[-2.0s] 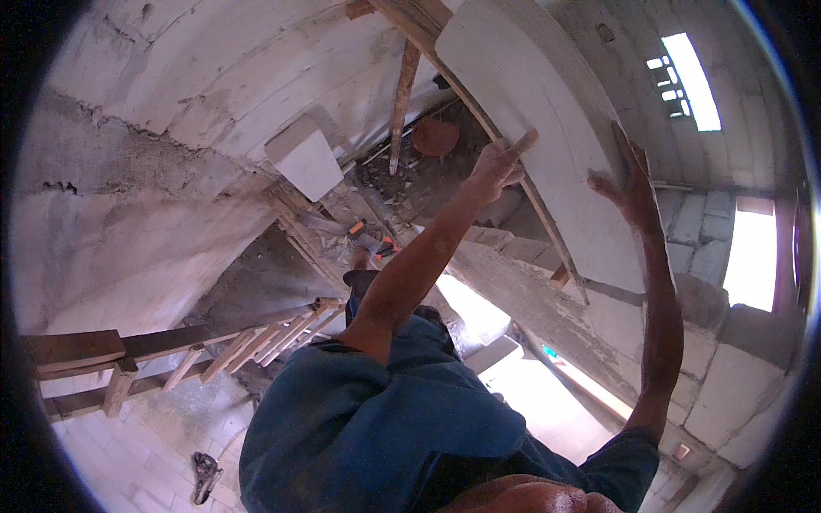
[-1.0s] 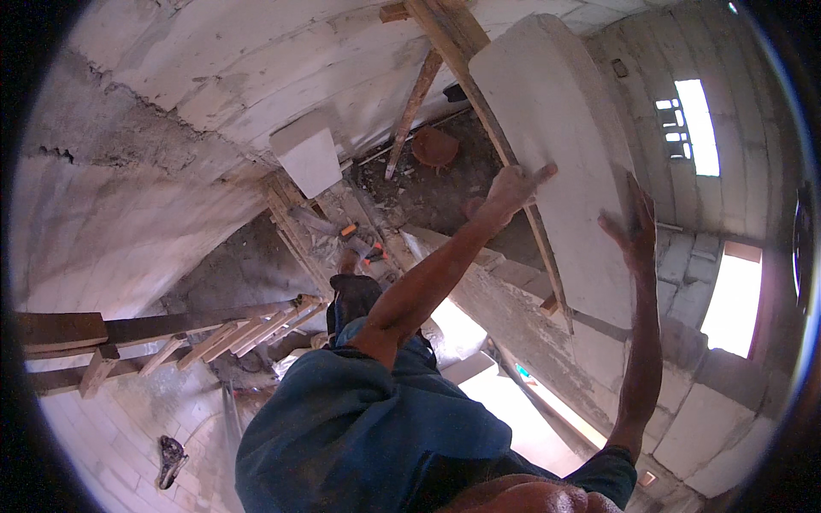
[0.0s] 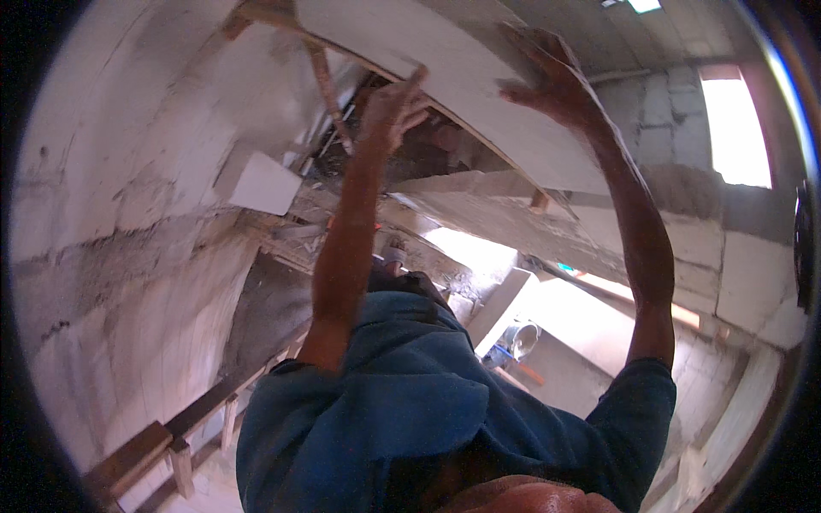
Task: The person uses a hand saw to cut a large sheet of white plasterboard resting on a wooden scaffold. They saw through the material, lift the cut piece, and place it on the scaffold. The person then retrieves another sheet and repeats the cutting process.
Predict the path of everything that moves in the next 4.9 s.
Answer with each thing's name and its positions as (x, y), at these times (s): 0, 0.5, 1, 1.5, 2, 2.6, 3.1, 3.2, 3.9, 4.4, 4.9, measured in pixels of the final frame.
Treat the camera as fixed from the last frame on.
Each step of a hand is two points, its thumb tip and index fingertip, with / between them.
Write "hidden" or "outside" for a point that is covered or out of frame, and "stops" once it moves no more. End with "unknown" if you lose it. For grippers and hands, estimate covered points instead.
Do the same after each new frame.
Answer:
large white grooved block: (462, 71) (449, 53) (445, 43) (486, 55) (505, 76) (481, 70) (446, 49) (442, 46) (487, 69) (502, 78) (524, 93)
left hand: (418, 79)/(421, 86) (283, 17)/(288, 11) (308, 22)/(312, 22) (297, 20)/(271, 23) (304, 24)/(276, 30) (296, 24)/(267, 29) (295, 4)/outside (314, 12)/outside (297, 7)/outside outside outside
right hand: (501, 94)/(502, 29) (507, 97)/(512, 25) (560, 141)/(577, 78) (583, 173)/(605, 104) (590, 201)/(615, 126) (574, 187)/(601, 115) (558, 162)/(580, 97) (560, 161)/(582, 97) (540, 138)/(556, 77) (545, 147)/(571, 79) (567, 174)/(586, 100)

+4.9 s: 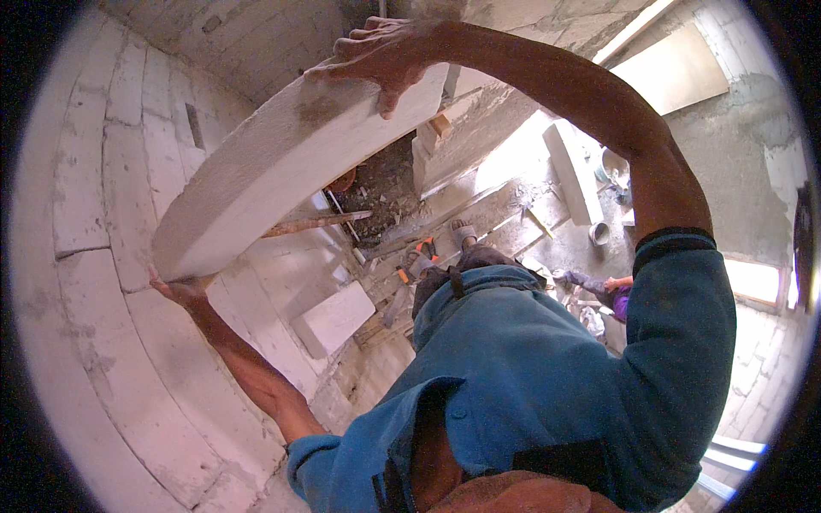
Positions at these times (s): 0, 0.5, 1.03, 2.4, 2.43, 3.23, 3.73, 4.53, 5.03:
large white grooved block: (289, 151) (297, 152) (285, 170) (277, 168) (278, 169) (286, 161) (288, 162) (365, 120) (369, 126)
left hand: (155, 272)/(154, 259) (170, 257)/(171, 242) (234, 290)/(237, 277) (246, 246)/(242, 218) (245, 247)/(243, 219) (221, 257)/(226, 238) (215, 268)/(225, 258) (415, 93)/(386, 24) (416, 84)/(382, 21)
right hand: (396, 112)/(312, 76) (432, 90)/(356, 43) (394, 98)/(333, 47) (402, 95)/(342, 42) (403, 94)/(343, 41) (389, 106)/(334, 50) (384, 117)/(328, 60) (443, 250)/(434, 239) (454, 240)/(449, 229)

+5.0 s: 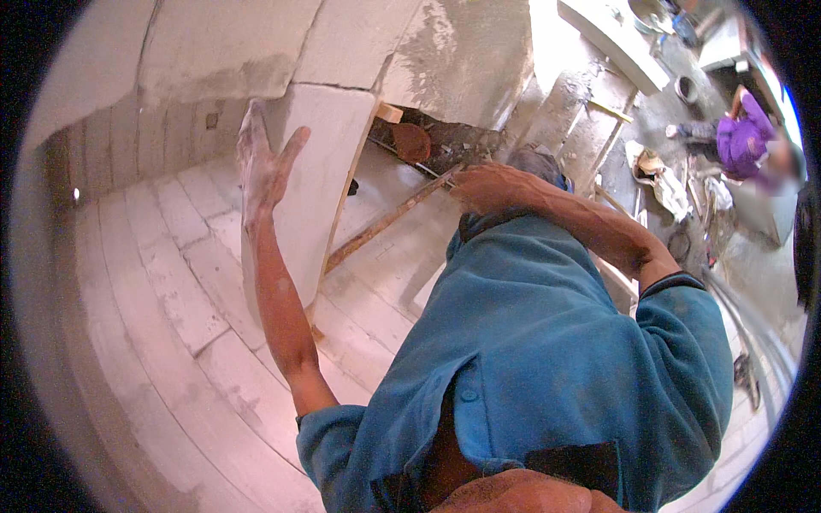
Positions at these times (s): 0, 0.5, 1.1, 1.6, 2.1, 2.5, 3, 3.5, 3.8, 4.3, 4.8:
large white grooved block: (305, 186) (299, 184) (277, 243) (290, 234) (293, 246) (291, 248) (274, 271) (241, 336) (341, 358) (476, 273) (545, 205)
left hand: (309, 130)/(254, 104) (286, 227)/(243, 222) (317, 285)/(320, 270) (309, 284)/(316, 274) (310, 283)/(314, 265) (304, 282)/(311, 266) (291, 302)/(295, 275) (309, 370)/(308, 344) (380, 387)/(385, 352) (454, 279)/(467, 329) (516, 230)/(525, 242)
right hand: (469, 210)/(463, 198) (460, 189)/(438, 173) (309, 177)/(271, 176) (299, 197)/(242, 198) (295, 219)/(238, 225) (288, 217)/(239, 230) (274, 238)/(223, 251) (242, 309)/(182, 303) (304, 331)/(283, 309) (435, 247)/(450, 253) (522, 196)/(533, 201)

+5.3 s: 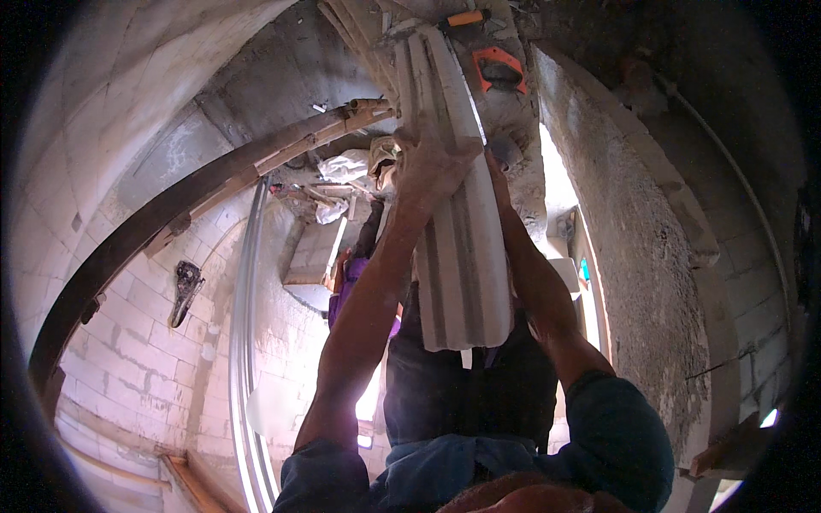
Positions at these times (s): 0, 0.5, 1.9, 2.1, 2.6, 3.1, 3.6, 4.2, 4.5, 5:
large white grooved block: (452, 192) (452, 190) (427, 199) (438, 200) (461, 193) (463, 195) (459, 197) (469, 197) (458, 190) (460, 188)
hand saw with orange handle: (472, 45) (472, 45) (559, 176) (496, 396) (324, 253) (343, 213) (356, 247) (381, 185) (365, 245) (390, 146)
left hand: (478, 157)/(424, 124) (508, 335)/(479, 293) (466, 320)/(437, 297) (505, 322)/(476, 301) (532, 322)/(505, 306) (534, 322)/(507, 305) (533, 324)/(506, 309) (535, 321)/(512, 307) (528, 317)/(509, 308) (521, 315)/(506, 311)
right hand: (491, 189)/(478, 179) (508, 203)/(511, 192) (582, 221)/(585, 222) (583, 304)/(585, 297) (464, 190)/(500, 203) (472, 162)/(494, 192) (483, 197)/(500, 203) (475, 167)/(498, 185) (482, 195)/(503, 205) (472, 152)/(489, 165)

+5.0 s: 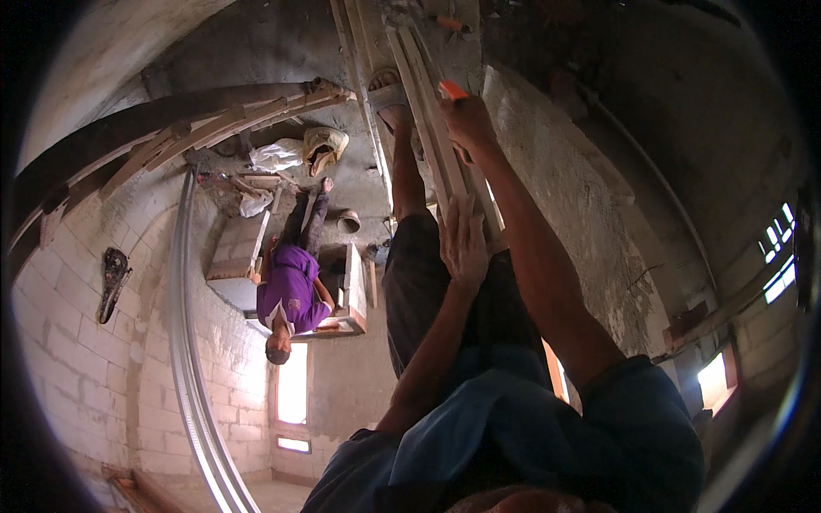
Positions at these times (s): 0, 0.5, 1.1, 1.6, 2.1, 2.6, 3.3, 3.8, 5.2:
hand saw with orange handle: (436, 67) (439, 80) (443, 94) (466, 114) (456, 100) (442, 99) (435, 87) (443, 95) (452, 121)
left hand: (487, 224)/(476, 220) (484, 222)/(471, 220) (486, 221)/(463, 207) (486, 220)/(473, 213) (506, 221)/(477, 210) (505, 218)/(476, 207) (459, 205)/(434, 195) (456, 199)/(435, 191) (451, 198)/(440, 188)
right hand: (444, 105)/(452, 117) (449, 119)/(458, 131) (455, 120)/(463, 131) (485, 170)/(495, 178) (481, 148)/(493, 156) (454, 144)/(474, 137) (452, 128)/(468, 121) (466, 144)/(483, 157) (475, 164)/(478, 165)

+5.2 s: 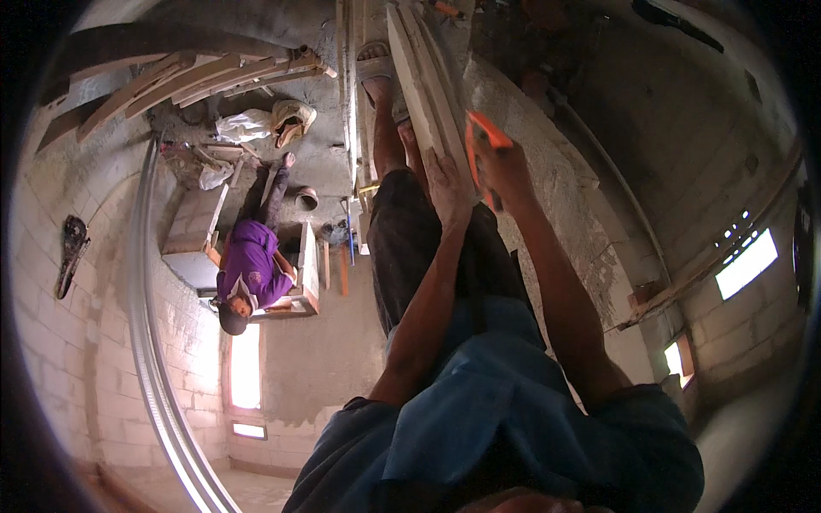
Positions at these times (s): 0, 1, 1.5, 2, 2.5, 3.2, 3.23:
hand saw with orange handle: (462, 90) (449, 62) (469, 87) (472, 99) (485, 94) (482, 104) (482, 103)
right hand: (477, 130)/(476, 133) (452, 90)/(456, 102) (479, 133)/(481, 135) (483, 152)/(485, 154) (492, 142)/(494, 147) (492, 158)/(502, 151) (489, 161)/(500, 153)

